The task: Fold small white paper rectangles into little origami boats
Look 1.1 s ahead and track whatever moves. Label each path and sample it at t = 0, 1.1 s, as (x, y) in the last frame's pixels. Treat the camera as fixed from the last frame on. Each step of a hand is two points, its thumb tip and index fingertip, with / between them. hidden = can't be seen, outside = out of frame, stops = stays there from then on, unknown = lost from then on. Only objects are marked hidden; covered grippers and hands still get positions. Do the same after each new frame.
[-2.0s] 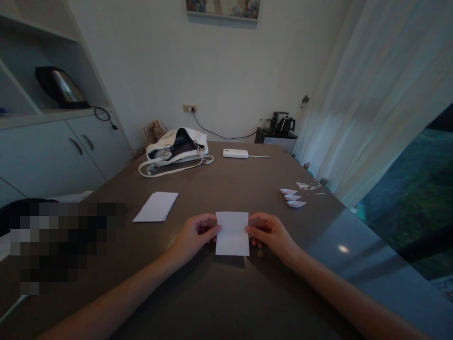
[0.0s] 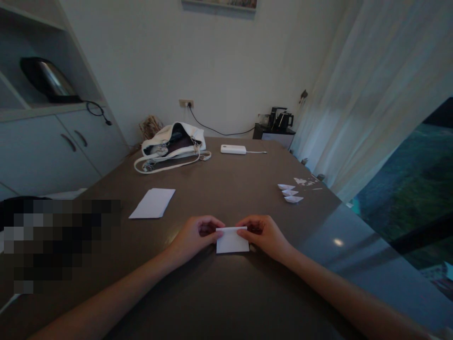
small white paper rectangle: (232, 240) (234, 252)
left hand: (224, 234)/(225, 230) (231, 240)/(230, 245)
right hand: (237, 233)/(235, 230) (232, 239)/(231, 242)

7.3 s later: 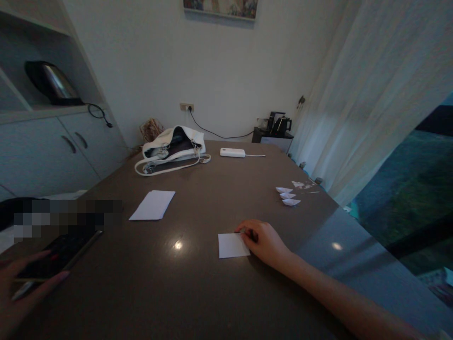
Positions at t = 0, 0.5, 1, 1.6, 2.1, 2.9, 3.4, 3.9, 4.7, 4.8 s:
right hand: (245, 236)/(236, 233) (246, 236)/(236, 233) (245, 236)/(236, 233) (245, 235)/(237, 233) (242, 236)/(237, 230) (241, 236)/(230, 231) (246, 236)/(231, 234) (235, 239)/(237, 241) (236, 233)/(241, 240) (236, 235)/(242, 240)

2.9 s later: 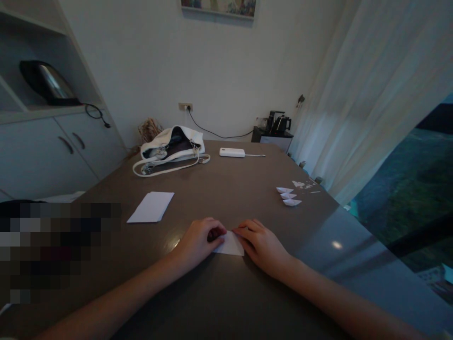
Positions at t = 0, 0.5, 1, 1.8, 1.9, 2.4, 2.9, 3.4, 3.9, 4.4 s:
left hand: (224, 238)/(226, 237) (228, 232)/(228, 223) (236, 236)/(237, 231) (238, 243)/(236, 233) (239, 244)/(238, 232) (238, 240)/(236, 230) (237, 241)/(236, 229) (235, 232)/(232, 222) (235, 233)/(233, 223) (235, 235)/(233, 226)
right hand: (241, 238)/(231, 233) (247, 238)/(231, 236) (236, 241)/(238, 243) (237, 236)/(242, 242) (237, 237)/(243, 242) (237, 240)/(241, 240) (238, 240)/(243, 239) (237, 232)/(239, 240) (239, 231)/(240, 241) (239, 231)/(243, 238)

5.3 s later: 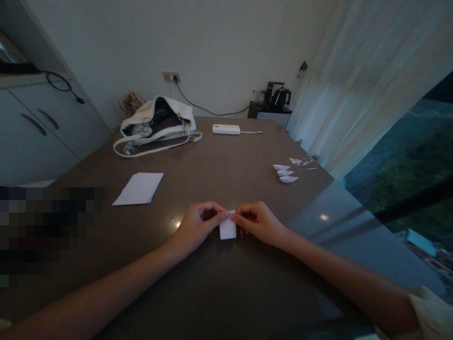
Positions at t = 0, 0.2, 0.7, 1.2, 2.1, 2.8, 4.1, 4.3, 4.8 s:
small white paper rectangle: (228, 226) (228, 225) (226, 223) (227, 227) (222, 210) (228, 221) (229, 211) stops
left hand: (230, 214)/(229, 218) (230, 213)/(228, 218) (229, 212)/(226, 218) (231, 216)/(229, 219) (222, 198)/(222, 202) (229, 208)/(230, 212) (229, 209)/(230, 206) (230, 210)/(230, 207) (236, 222)/(231, 208)
right hand: (229, 217)/(236, 228) (229, 215)/(236, 228) (228, 224)/(238, 239) (230, 231)/(238, 243) (231, 207)/(231, 214) (229, 213)/(231, 219) (235, 205)/(232, 201) (235, 204)/(235, 201) (230, 212)/(232, 202)

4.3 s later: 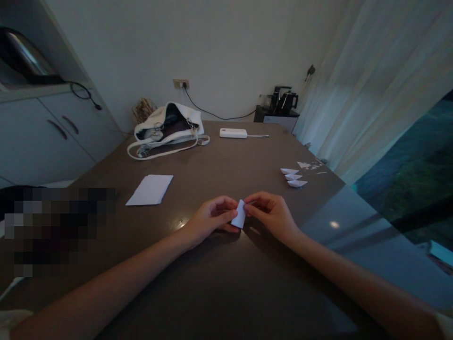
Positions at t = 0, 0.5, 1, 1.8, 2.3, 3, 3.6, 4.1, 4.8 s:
small white paper rectangle: (239, 215) (241, 213) (238, 211) (234, 225) stops
left hand: (239, 213)/(239, 209) (245, 225)/(239, 211) (234, 211)/(235, 200) (230, 217)/(225, 215) (232, 219)/(237, 223) (231, 226)/(238, 227) (231, 226)/(236, 228) (230, 220)/(235, 224) (226, 225)/(231, 217)
right hand: (243, 207)/(244, 204) (239, 214)/(241, 205) (250, 202)/(244, 204) (242, 219)/(232, 216) (241, 219)/(234, 216) (241, 220)/(233, 217) (240, 220)/(233, 217) stops

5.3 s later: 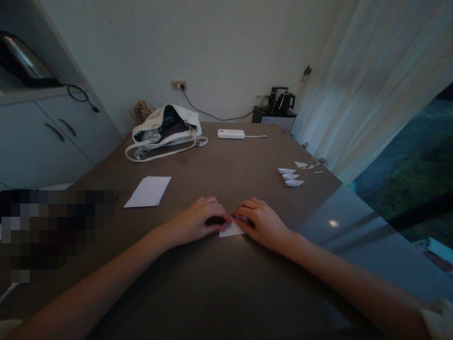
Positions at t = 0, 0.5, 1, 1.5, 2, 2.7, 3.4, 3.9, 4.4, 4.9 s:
left hand: (225, 228)/(231, 225) (222, 226)/(228, 232) (222, 227)/(229, 231) (221, 226)/(224, 232) (222, 231)/(220, 232) (226, 224)/(234, 226) stops
right hand: (237, 220)/(234, 220) (233, 216)/(238, 218) (233, 213)/(237, 215) (230, 219)/(234, 216) (234, 216)/(233, 216) (239, 217)/(239, 211) (239, 218)/(238, 218) (240, 225)/(237, 229) (242, 225)/(238, 232) (241, 221)/(236, 224)

